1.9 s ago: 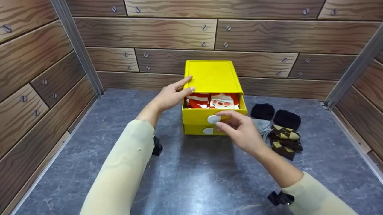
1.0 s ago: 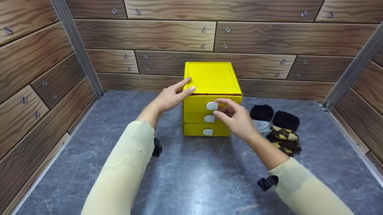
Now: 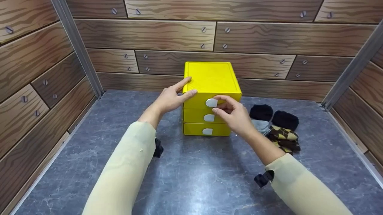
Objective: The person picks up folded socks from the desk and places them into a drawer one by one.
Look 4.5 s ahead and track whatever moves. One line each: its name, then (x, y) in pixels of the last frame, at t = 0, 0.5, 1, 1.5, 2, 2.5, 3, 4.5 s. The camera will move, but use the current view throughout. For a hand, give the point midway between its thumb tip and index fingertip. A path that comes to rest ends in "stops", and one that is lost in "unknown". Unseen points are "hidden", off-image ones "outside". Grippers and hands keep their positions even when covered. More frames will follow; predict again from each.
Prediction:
yellow drawer with white handle: (209, 117) (209, 117) (209, 117) (209, 117) (209, 118) (210, 129) (212, 139) (214, 154)
right hand: (218, 107) (219, 108) (222, 119) (216, 121) (215, 124) (217, 136) (219, 147) (225, 161)

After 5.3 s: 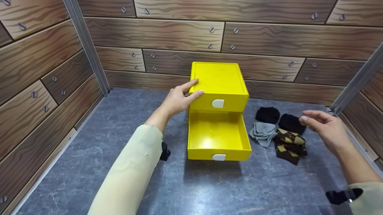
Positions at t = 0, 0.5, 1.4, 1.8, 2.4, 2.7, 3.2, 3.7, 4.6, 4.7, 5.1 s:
brown argyle folded socks: (290, 145) (290, 145) (290, 146) (290, 146) (290, 146) (291, 145) (297, 133) (298, 122) (231, 123) (224, 126) (211, 129)
right hand: (303, 119) (296, 132) (296, 139) (295, 140) (294, 142) (300, 142) (311, 134) (306, 119) (239, 119) (232, 121) (218, 128)

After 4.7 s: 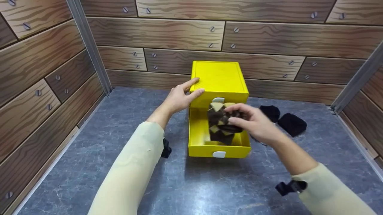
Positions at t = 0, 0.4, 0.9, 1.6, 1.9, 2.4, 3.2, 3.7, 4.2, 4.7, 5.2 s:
brown argyle folded socks: (224, 123) (212, 127) (207, 133) stops
right hand: (232, 118) (218, 126) (212, 135) (210, 138) (210, 139) (219, 133) (279, 112) (279, 118) (273, 123) (269, 130) (268, 132)

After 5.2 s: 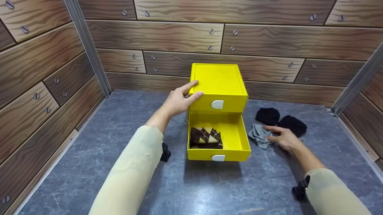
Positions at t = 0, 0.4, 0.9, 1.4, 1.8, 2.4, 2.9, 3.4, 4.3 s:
gray folded socks: (260, 136) (261, 136) (266, 133) (260, 125) (248, 123) (227, 133) (228, 136) (229, 138) (229, 132)
right hand: (268, 134) (268, 135) (274, 130) (268, 124) (257, 122) (233, 133) (234, 137) (234, 139) (238, 153)

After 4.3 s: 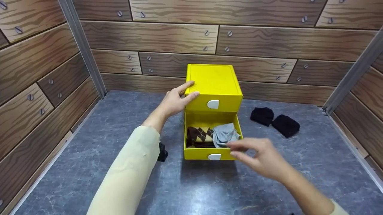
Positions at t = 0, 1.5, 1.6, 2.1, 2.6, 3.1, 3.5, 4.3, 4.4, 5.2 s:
yellow drawer with white handle: (214, 155) (212, 144) (212, 141) (211, 127) (210, 120) stops
yellow drawer with white handle: hidden hidden hidden (208, 132) (208, 132) (208, 132) (208, 132) (208, 131) (208, 131) (209, 141)
right hand: (233, 152) (214, 149) (213, 147) (213, 133) (214, 126) (215, 125) (218, 133) (217, 136) (217, 136) (217, 147)

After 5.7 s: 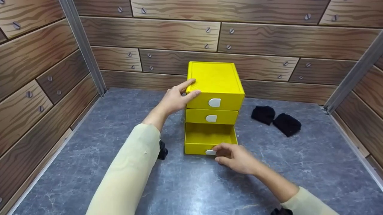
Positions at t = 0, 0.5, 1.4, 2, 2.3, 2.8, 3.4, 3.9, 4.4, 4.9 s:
yellow drawer with white handle: (211, 150) (211, 159) (212, 163) stops
right hand: (218, 156) (218, 166) (224, 169) (281, 116) (294, 111) (292, 117) (292, 121) (292, 124) stops

